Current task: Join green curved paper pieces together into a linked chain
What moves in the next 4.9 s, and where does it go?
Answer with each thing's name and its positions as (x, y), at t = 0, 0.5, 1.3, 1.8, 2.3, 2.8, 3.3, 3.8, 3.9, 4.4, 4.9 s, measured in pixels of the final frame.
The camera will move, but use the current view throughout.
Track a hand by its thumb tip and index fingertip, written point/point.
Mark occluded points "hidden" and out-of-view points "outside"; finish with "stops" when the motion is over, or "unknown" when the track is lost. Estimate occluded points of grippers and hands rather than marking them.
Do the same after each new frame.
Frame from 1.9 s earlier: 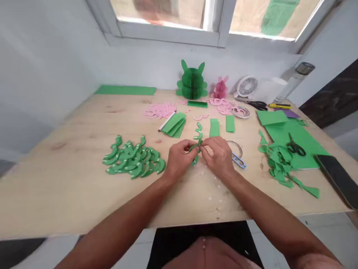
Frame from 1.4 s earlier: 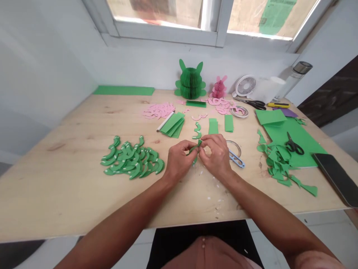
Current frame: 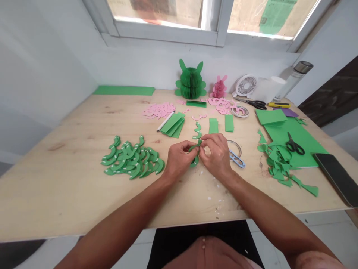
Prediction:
left hand: (198, 150)/(199, 150) (200, 148)/(198, 149) (199, 149)/(200, 149) (198, 149)/(200, 150) (198, 149)/(200, 149) (199, 149)/(199, 149) (198, 149)/(199, 150) (199, 150)/(200, 151) (200, 150)/(200, 150) (200, 146)/(196, 147) (197, 145)/(195, 144)

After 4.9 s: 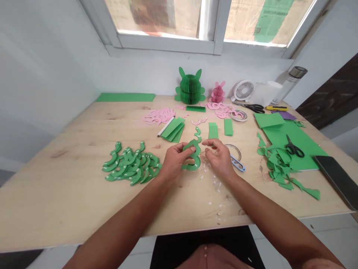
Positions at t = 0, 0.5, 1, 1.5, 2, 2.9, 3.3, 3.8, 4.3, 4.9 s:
green curved paper cutout: (195, 154) (190, 150) (194, 145) (192, 143) (192, 142) (194, 142) stops
right hand: (207, 149)/(202, 148) (197, 155)/(196, 156) (202, 150)/(201, 152) (201, 151)/(200, 153) (202, 150)/(202, 152) (202, 152)/(202, 155) stops

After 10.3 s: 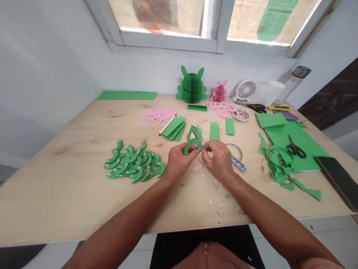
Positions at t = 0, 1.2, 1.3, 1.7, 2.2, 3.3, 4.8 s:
left hand: (198, 152)/(198, 151) (198, 151)/(196, 151) (198, 150)/(196, 151) (198, 150)/(197, 151) (199, 151)/(197, 153) (200, 150)/(198, 150) (187, 137)/(192, 140)

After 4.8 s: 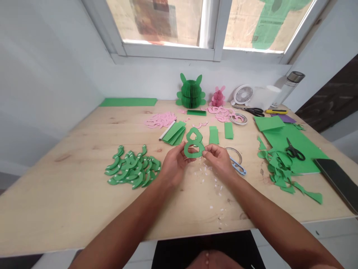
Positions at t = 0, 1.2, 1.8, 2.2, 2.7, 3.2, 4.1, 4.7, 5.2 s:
green curved paper cutout: (194, 143) (195, 150) (193, 155) (195, 158) (196, 159) (196, 162) (195, 162) stops
left hand: (186, 143)/(191, 145) (195, 148)/(193, 145) (195, 150)/(192, 153) (199, 152)/(197, 155) (199, 152)/(196, 151) (199, 152)/(197, 153) (200, 153)/(197, 155) stops
right hand: (202, 152)/(204, 154) (199, 156)/(200, 160) (196, 159)/(198, 161) (201, 153)/(201, 155) (200, 154)/(202, 156) (200, 154)/(201, 157) (199, 154)/(201, 158) (203, 155)/(199, 154) (202, 155)/(199, 154)

